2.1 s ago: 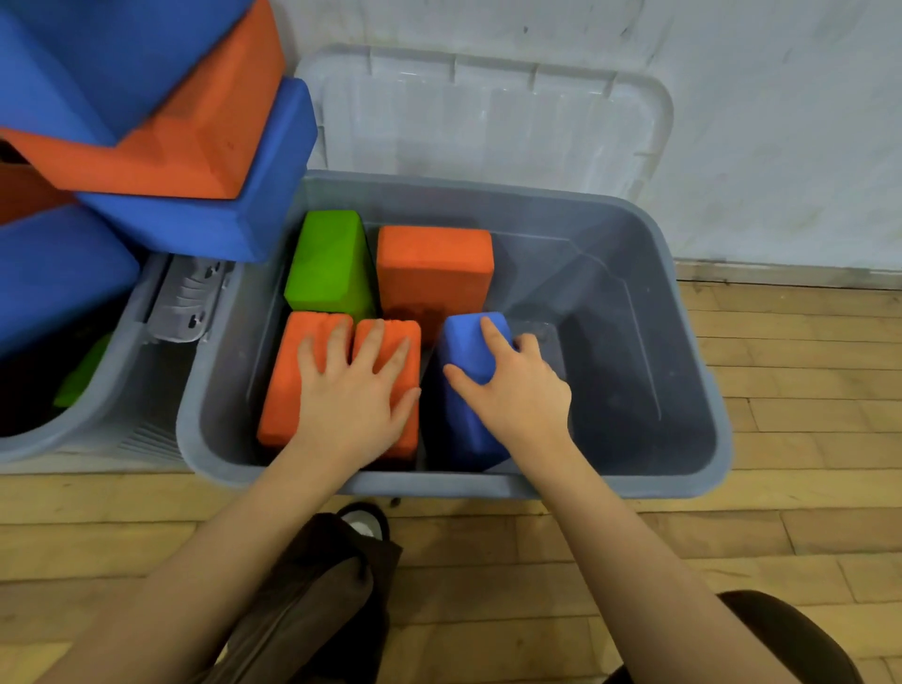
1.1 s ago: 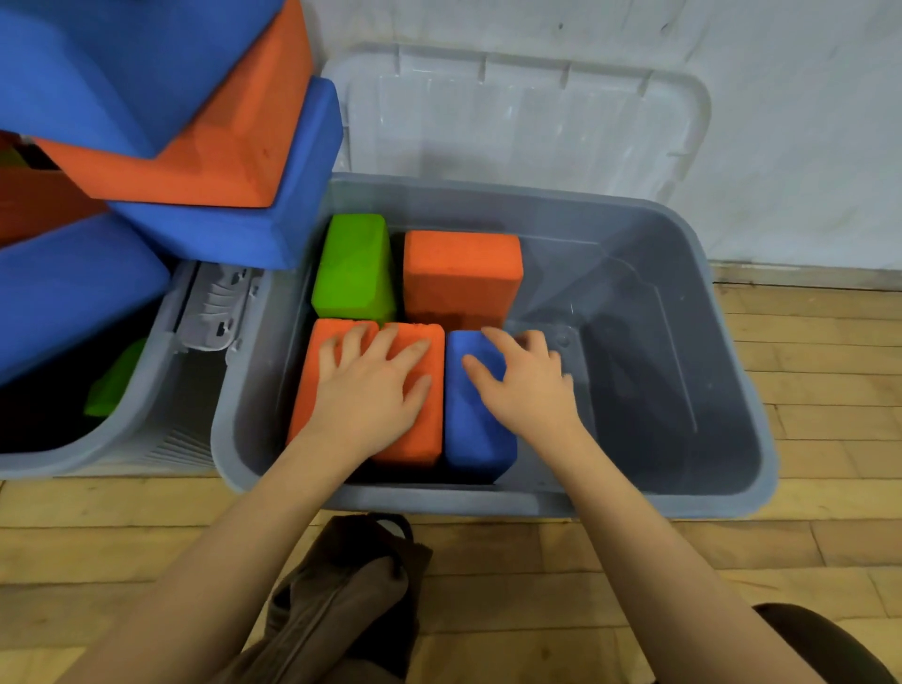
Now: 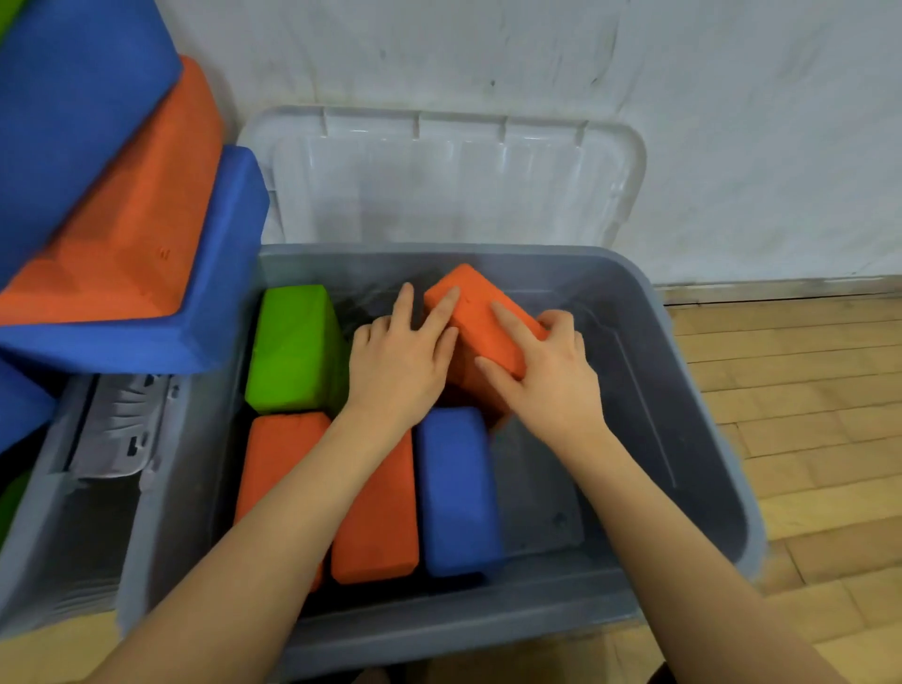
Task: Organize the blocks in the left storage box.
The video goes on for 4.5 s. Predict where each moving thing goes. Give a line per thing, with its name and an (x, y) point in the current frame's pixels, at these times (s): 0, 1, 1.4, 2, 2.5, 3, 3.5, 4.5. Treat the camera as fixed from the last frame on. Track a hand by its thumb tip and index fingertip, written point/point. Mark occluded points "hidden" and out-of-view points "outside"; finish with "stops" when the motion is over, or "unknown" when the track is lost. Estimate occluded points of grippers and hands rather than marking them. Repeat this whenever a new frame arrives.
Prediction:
orange foam block: (483, 331) (533, 476) (526, 474) (525, 488) stops
orange foam block: hidden hidden hidden outside outside outside outside (648, 269)
green foam block: outside outside outside outside outside outside (1, 19) (368, 177)
left hand: (447, 336)/(443, 307) (480, 457)/(478, 401) (468, 451)/(475, 398) (416, 382)/(400, 312) unknown
right hand: (479, 357)/(497, 299) (508, 494)/(537, 419) (499, 484)/(523, 413) (498, 357)/(502, 298) unknown

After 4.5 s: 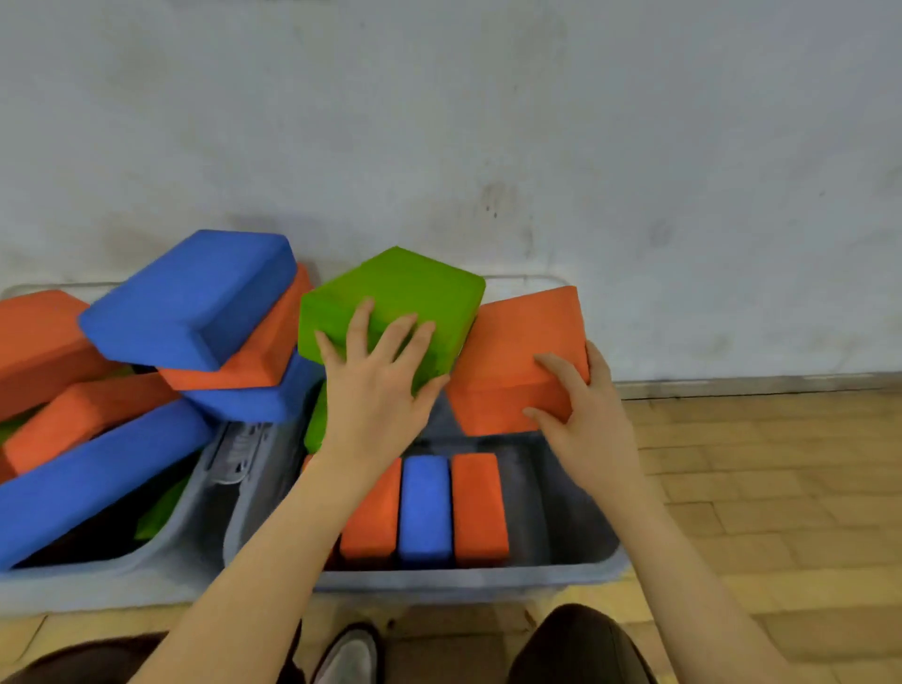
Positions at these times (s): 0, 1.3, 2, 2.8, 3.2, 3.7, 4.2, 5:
orange foam block: (516, 360) (473, 468) (489, 446) (435, 343) (427, 369) (429, 400) (425, 412) (426, 411)
green foam block: (392, 313) (344, 415) (390, 441) (364, 345) (366, 366) (381, 397) (380, 401) (378, 413)
left hand: (441, 372)/(424, 326) (387, 488)/(411, 420) (432, 452)/(406, 399) (376, 374)/(371, 324) (373, 389)/(374, 351) (385, 429)/(389, 400) (383, 423)/(387, 412) (393, 427)/(392, 401)
right hand: (528, 409)/(537, 353) (472, 425)/(459, 378) (480, 441)/(487, 385) (431, 386)/(428, 338) (425, 399)/(424, 357) (428, 436)/(426, 400) (413, 435)/(418, 417) (407, 434)/(418, 403)

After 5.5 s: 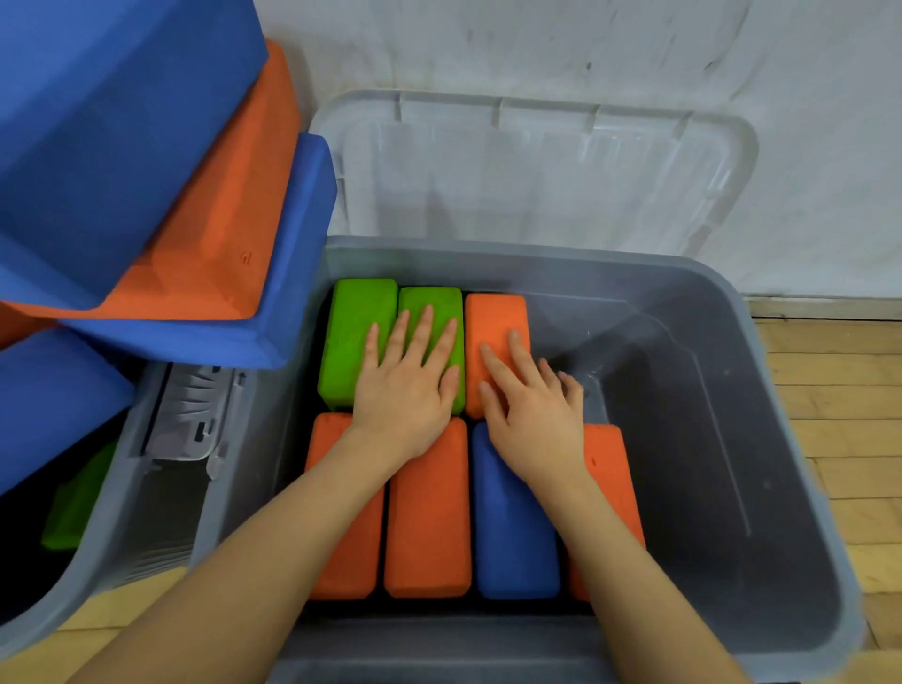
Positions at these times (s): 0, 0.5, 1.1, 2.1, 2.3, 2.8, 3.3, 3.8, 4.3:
blue foam block: (113, 134) (113, 134) (113, 134) (108, 71) (163, 28) (486, 100) (534, 162) (407, 191) (512, 403)
orange foam block: (218, 226) (218, 226) (218, 226) (162, 219) (211, 236) (663, 416) (821, 628) (778, 576) (815, 530)
left hand: (456, 366)/(448, 321) (453, 372)/(449, 326) (37, 237)/outside outside (0, 120)/outside (652, 316)/(508, 54) (816, 499)/(840, 292) unknown
right hand: (485, 382)/(484, 348) (486, 379)/(486, 339) (236, 260)/(232, 129) (165, 251)/(188, 143) (263, 265)/(287, 142) (742, 439)/(777, 330) (883, 634)/(828, 524) (832, 507)/(825, 391) (825, 396)/(845, 310)

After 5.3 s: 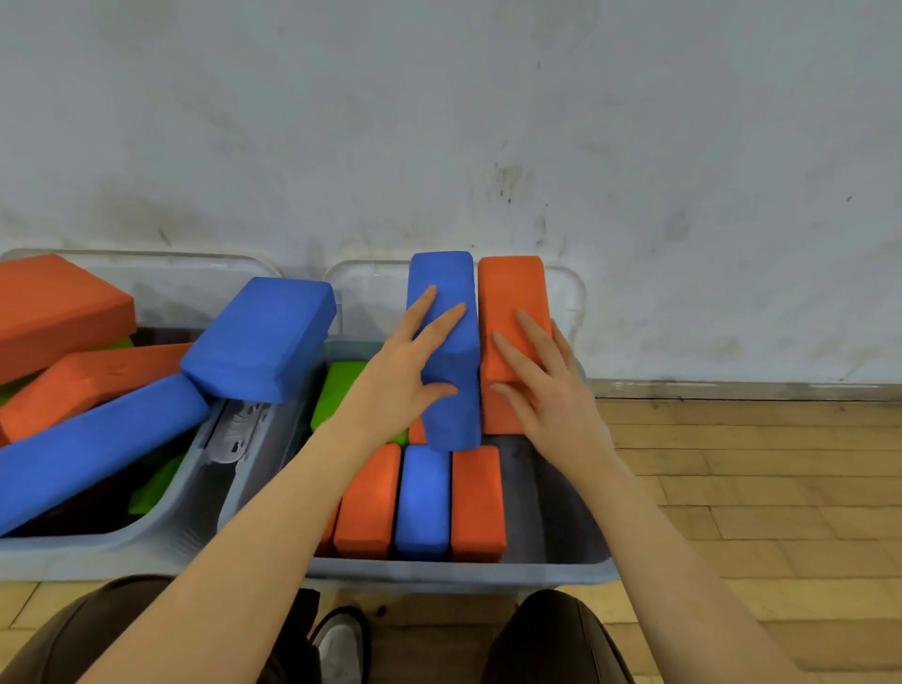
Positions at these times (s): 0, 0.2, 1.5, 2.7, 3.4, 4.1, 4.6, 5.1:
blue foam block: (444, 348) (468, 323) (477, 393) stops
orange foam block: (513, 343) (530, 345) (522, 407) (518, 404) (521, 430) stops
blue foam block: (261, 338) (261, 338) (261, 338) (261, 338) (261, 338) (234, 329) (284, 295) (504, 396)
left hand: (450, 387)/(459, 304) (472, 370)/(486, 299) (484, 424)/(484, 406) (481, 420)/(476, 399) (435, 388)/(429, 371) (248, 394)/(239, 350) (332, 345)/(319, 304) (497, 418)/(493, 351)
right hand: (499, 377)/(496, 332) (517, 361)/(517, 325) (501, 410)/(515, 382) (508, 405)/(515, 385) (472, 383)/(476, 362) (265, 389)/(280, 344) (355, 342)/(362, 300) (526, 417)/(565, 359)

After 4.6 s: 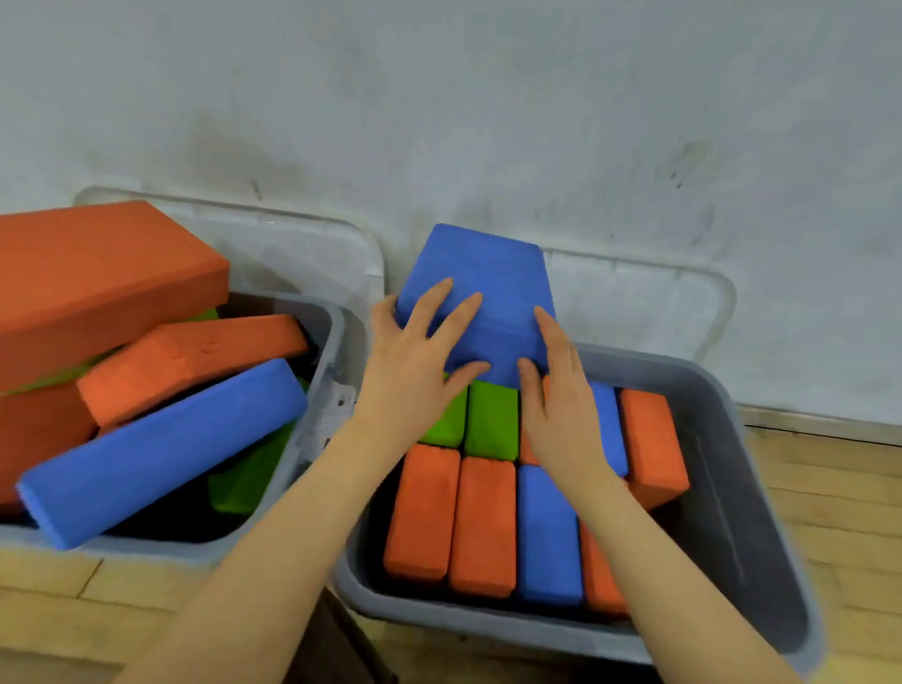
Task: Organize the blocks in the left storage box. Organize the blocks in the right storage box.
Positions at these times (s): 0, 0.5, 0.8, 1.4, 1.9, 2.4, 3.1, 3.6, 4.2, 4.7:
blue foam block: (476, 300) (719, 448) (751, 461) (817, 536) (791, 536) (700, 541) (681, 555) (667, 543) stops
left hand: (486, 357)/(469, 301) (742, 501)/(739, 406) (780, 502)/(769, 425) (862, 511)/(824, 424) (795, 464)/(784, 419) (674, 515)/(676, 476) (630, 491)/(608, 450) (623, 486)/(605, 448) (591, 505)/(569, 476) (220, 453)/(217, 395)
right hand: (520, 359)/(535, 306) (797, 512)/(850, 432) (807, 535)/(837, 455) outside (817, 548)/(820, 497) (681, 585)/(708, 526) (665, 483)/(677, 451) (643, 483)/(656, 449) (649, 503)/(645, 464) (309, 445)/(326, 396)

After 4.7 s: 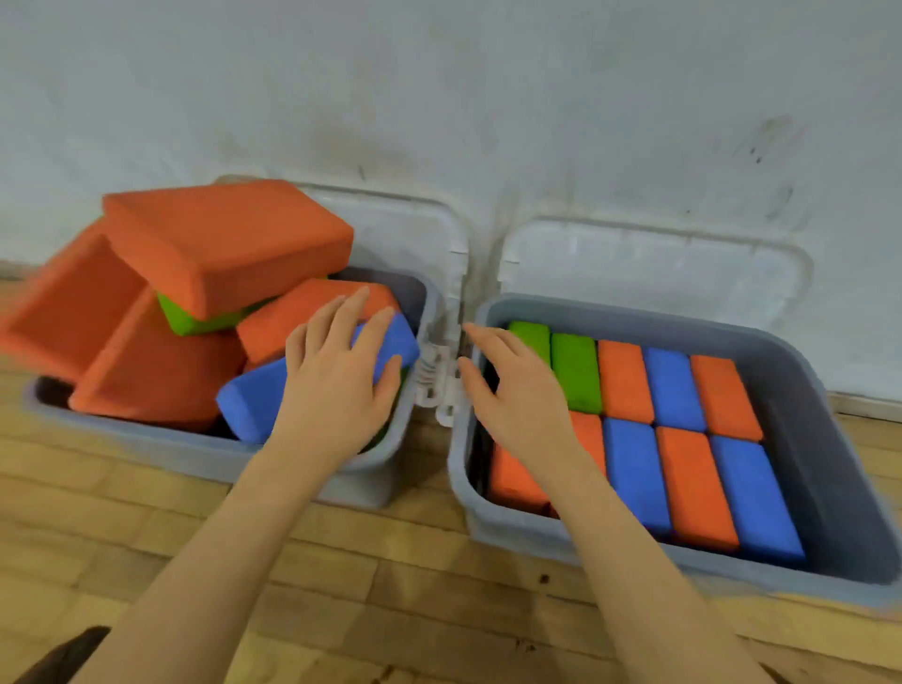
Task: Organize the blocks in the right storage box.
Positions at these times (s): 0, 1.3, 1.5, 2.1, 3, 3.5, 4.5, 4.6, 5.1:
orange foam block: (228, 241) (351, 244) (412, 264) (502, 319) (459, 297) (463, 331) stops
blue foam block: (303, 384) (303, 384) (303, 384) (303, 384) (307, 376) (310, 333) (452, 255) (444, 253) (463, 247)
left hand: (395, 358)/(382, 319) (223, 278)/(186, 207) (315, 283)/(296, 221) (465, 348)/(468, 333) (374, 385)/(379, 338) (371, 334)/(376, 299) (469, 302)/(451, 222) (463, 298)/(429, 224) (462, 288)/(445, 239)
right hand: (459, 358)/(463, 327) (253, 259)/(243, 218) (370, 265)/(363, 227) (501, 348)/(508, 335) (454, 349)/(475, 313) (401, 307)/(409, 275) (501, 294)/(557, 253) (494, 295)/(532, 252) (508, 286)/(523, 262)

